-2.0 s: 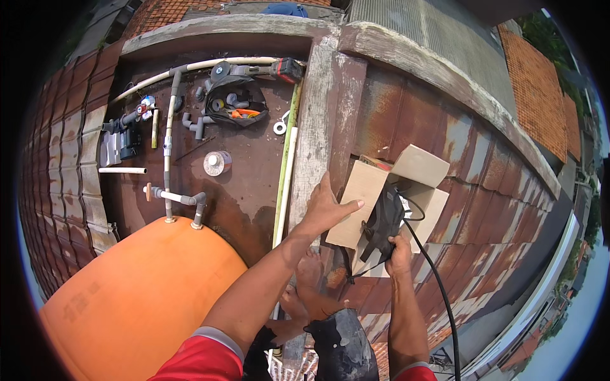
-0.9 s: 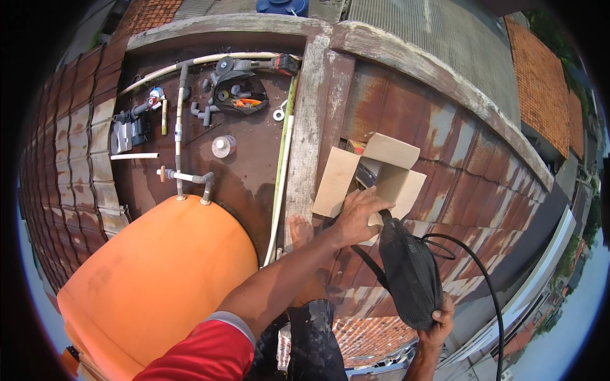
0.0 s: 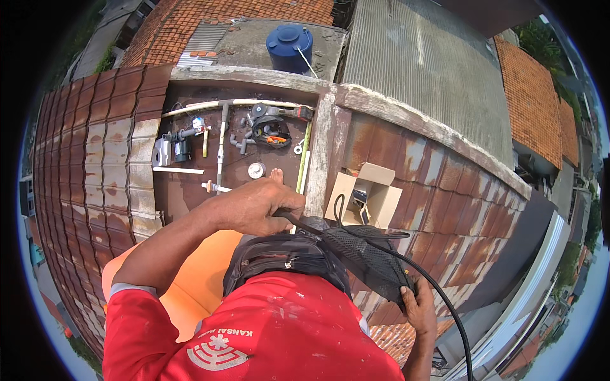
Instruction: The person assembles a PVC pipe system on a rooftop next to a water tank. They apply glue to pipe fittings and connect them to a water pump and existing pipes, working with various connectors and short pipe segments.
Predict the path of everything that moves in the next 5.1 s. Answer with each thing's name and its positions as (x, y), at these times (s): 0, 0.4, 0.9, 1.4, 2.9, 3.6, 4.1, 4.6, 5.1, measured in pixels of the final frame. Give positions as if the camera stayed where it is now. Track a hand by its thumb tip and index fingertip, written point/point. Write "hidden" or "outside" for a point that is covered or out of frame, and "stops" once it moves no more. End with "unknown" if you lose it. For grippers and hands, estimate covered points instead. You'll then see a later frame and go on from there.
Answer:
black mesh waist pouch: (370, 259) (304, 205) (301, 187) (310, 181) hidden hidden hidden hidden hidden
left hand: (286, 229)/(284, 219) (201, 192)/(198, 190) (174, 233)/(179, 237) (193, 247)/(197, 249) (215, 260)/(221, 261) (220, 270)/(225, 271) (188, 224)/(183, 234) (201, 151)/(204, 147) (189, 165)/(181, 172)
right hand: (403, 287)/(408, 288) (344, 274)/(356, 272) (331, 247)/(342, 248) (345, 218)/(355, 213) (256, 30)/(259, 30) (182, 45)/(203, 39) (324, 128)/(313, 134) (230, 96)/(233, 88) (190, 165)/(188, 169)

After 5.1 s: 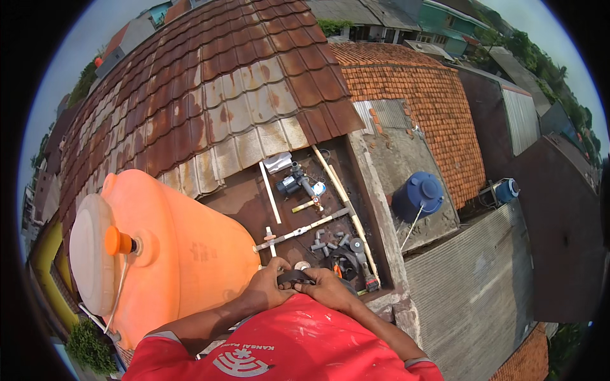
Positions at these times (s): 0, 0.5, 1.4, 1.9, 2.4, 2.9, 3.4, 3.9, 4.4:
left hand: (297, 288)/(286, 276) (245, 257)/(249, 264) (293, 281)/(292, 275) (294, 292)/(291, 285) (298, 295)/(292, 287) (306, 300)/(297, 284) (305, 305)/(301, 304) (298, 289)/(304, 299) (304, 287)/(300, 298)
right hand: (297, 288)/(292, 282) (349, 262)/(346, 267) (304, 266)/(303, 278) (298, 277)/(302, 286) (304, 280)/(299, 280) (307, 274)/(298, 283) (310, 284)/(302, 283) (310, 288)/(306, 288) (316, 282)/(313, 280)

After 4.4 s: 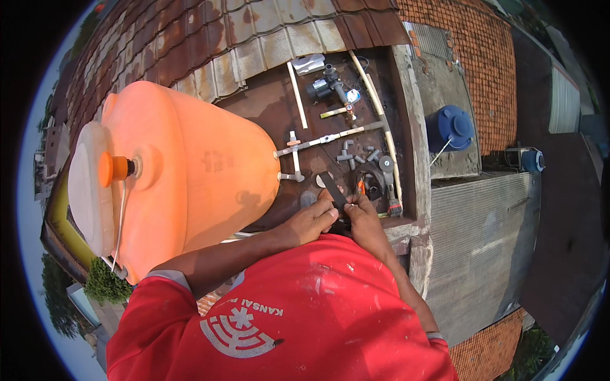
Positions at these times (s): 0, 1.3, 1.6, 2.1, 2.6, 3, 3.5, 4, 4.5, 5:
PVC glue can with orange label: (324, 180) (324, 180) (324, 180) (324, 180) (324, 180) (325, 178) (333, 179) (359, 208) (340, 188) (339, 175)
left hand: (337, 212)/(330, 224) (319, 255)/(321, 253) (297, 228)/(297, 231) (297, 224)/(291, 220) (315, 194)/(314, 198) (317, 186)/(310, 187) (322, 182)/(315, 190) (332, 165)/(332, 168) (300, 236)/(295, 229) (308, 222)/(305, 213)
right hand: (349, 205)/(345, 202) (334, 231)/(333, 240) (353, 229)/(351, 236) (354, 222)/(360, 225) (334, 180)/(344, 186) (320, 177)/(335, 187) (328, 180)/(347, 185) (352, 210)/(370, 215) (332, 192)/(352, 191) (332, 177)/(347, 180)

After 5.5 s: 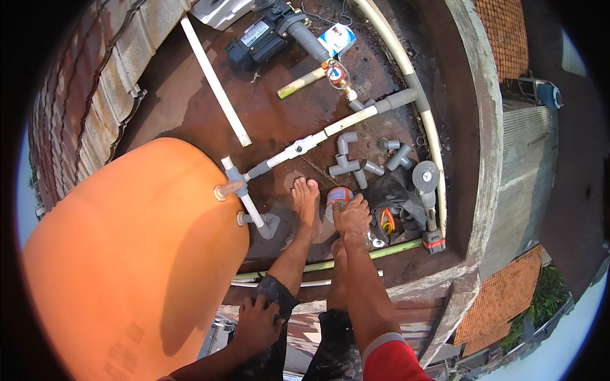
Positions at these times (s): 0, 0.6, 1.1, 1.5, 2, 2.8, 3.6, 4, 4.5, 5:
black plastic bag of tools: (396, 206) (401, 206) (383, 205) (379, 201) (402, 216) stops
left hand: (281, 321)/(276, 311) (339, 236)/(341, 239) (333, 225)/(338, 233) (357, 228)/(357, 219) (387, 202)/(405, 192) (371, 253)/(386, 238) (351, 223)/(354, 229) (347, 217)/(352, 226) stops
right hand: (337, 202)/(357, 200) (366, 178)/(365, 183) (372, 244)/(373, 242) (391, 234)/(392, 238) (404, 252)/(401, 253) (411, 276)/(430, 270) (332, 290)/(360, 285) stops

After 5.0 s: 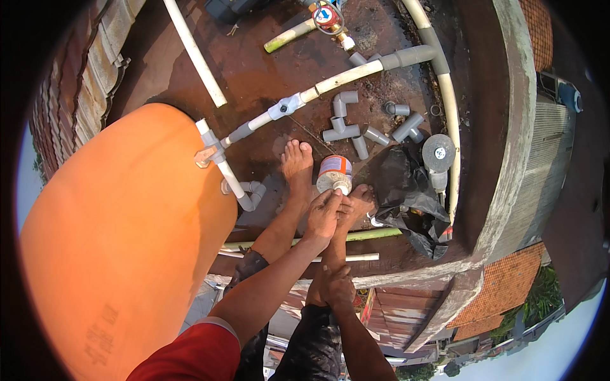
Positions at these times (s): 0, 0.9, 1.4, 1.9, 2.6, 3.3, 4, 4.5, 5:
left hand: (337, 189)/(346, 200) (336, 188)/(347, 200) (338, 187)/(349, 197) (337, 179)/(348, 189) (325, 174)/(337, 183) (328, 176)/(341, 186) (328, 177)/(342, 184) (327, 173)/(333, 175) (311, 171)/(316, 173)
right hand: (325, 268)/(350, 268) (326, 268)/(348, 271) (327, 268)/(349, 272) (328, 266)/(355, 266) (327, 267)/(351, 269) (325, 267)/(347, 270) (326, 267)/(347, 269) (336, 244)/(347, 249) (358, 149)/(372, 146)

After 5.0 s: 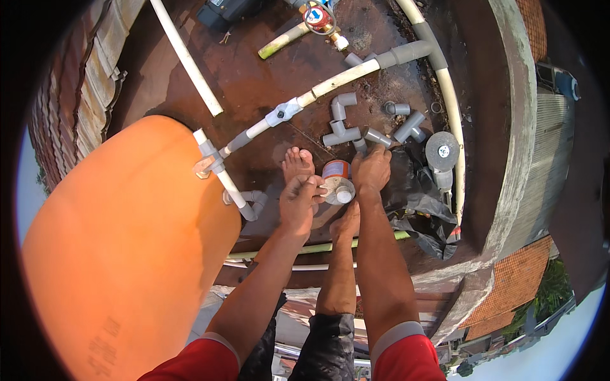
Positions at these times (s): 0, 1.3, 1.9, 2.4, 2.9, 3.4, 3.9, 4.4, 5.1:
grey PVC tee fitting: (341, 135) (360, 75) (360, 73) (361, 74) (353, 93) (358, 86) (360, 75) stops
left hand: (312, 178)/(317, 179) (320, 177)/(328, 181) (322, 175)/(330, 180) (323, 176)/(332, 181) (313, 164)/(324, 167) (346, 90)/(340, 82) (344, 165)/(329, 145) (257, 33)/(262, 35) outside
right hand: (359, 153)/(373, 149) (353, 88)/(374, 87) (353, 87)/(373, 87) (355, 89)/(375, 85) (361, 110)/(366, 92) (378, 88)/(380, 77) (366, 82)/(367, 82) stops

